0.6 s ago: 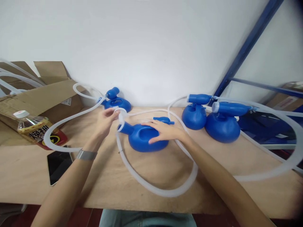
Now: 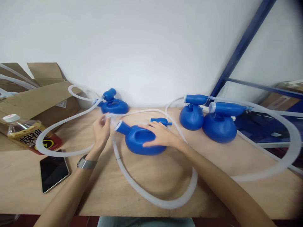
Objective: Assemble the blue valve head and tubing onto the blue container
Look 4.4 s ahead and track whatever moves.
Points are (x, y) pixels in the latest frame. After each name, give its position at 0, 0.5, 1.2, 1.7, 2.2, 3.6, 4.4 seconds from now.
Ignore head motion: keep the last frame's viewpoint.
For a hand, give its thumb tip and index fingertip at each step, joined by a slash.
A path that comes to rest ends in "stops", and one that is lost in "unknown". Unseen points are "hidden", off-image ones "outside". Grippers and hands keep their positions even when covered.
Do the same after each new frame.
blue valve head: (160, 122) (160, 122) (160, 122) (160, 122) (160, 122) (157, 122) (164, 104)
translucent cap with spout: (113, 118) (120, 122) (122, 120) (122, 118) (121, 118) (126, 119) (126, 119)
white corrugated tubing: (164, 204) (164, 204) (164, 204) (164, 204) (164, 204) (151, 212) (156, 177)
left hand: (109, 116)/(109, 112) (124, 124)/(118, 115) (127, 124)/(125, 115) (132, 121)/(131, 119) (131, 121)/(132, 119) (110, 158)/(100, 157) (135, 125)/(134, 120)
right hand: (143, 146)/(138, 125) (140, 144)/(138, 125) (141, 145)/(138, 126) (140, 145)/(139, 126) (133, 129)/(135, 125) (161, 130)/(158, 116) (159, 108)/(163, 100)

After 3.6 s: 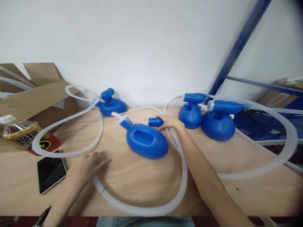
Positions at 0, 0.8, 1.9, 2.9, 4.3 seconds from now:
blue valve head: (156, 122) (161, 103) (146, 105) (140, 106) (138, 109)
translucent funnel insert: (145, 122) hidden hidden hidden (125, 111)
white corrugated tubing: (149, 212) (154, 177) stops
left hand: (108, 158)/(99, 158) (133, 125)/(133, 120) unknown
right hand: (159, 130)/(156, 115) (157, 108)/(161, 100) (146, 116)/(146, 99) (143, 112)/(138, 101) (141, 116)/(139, 97)

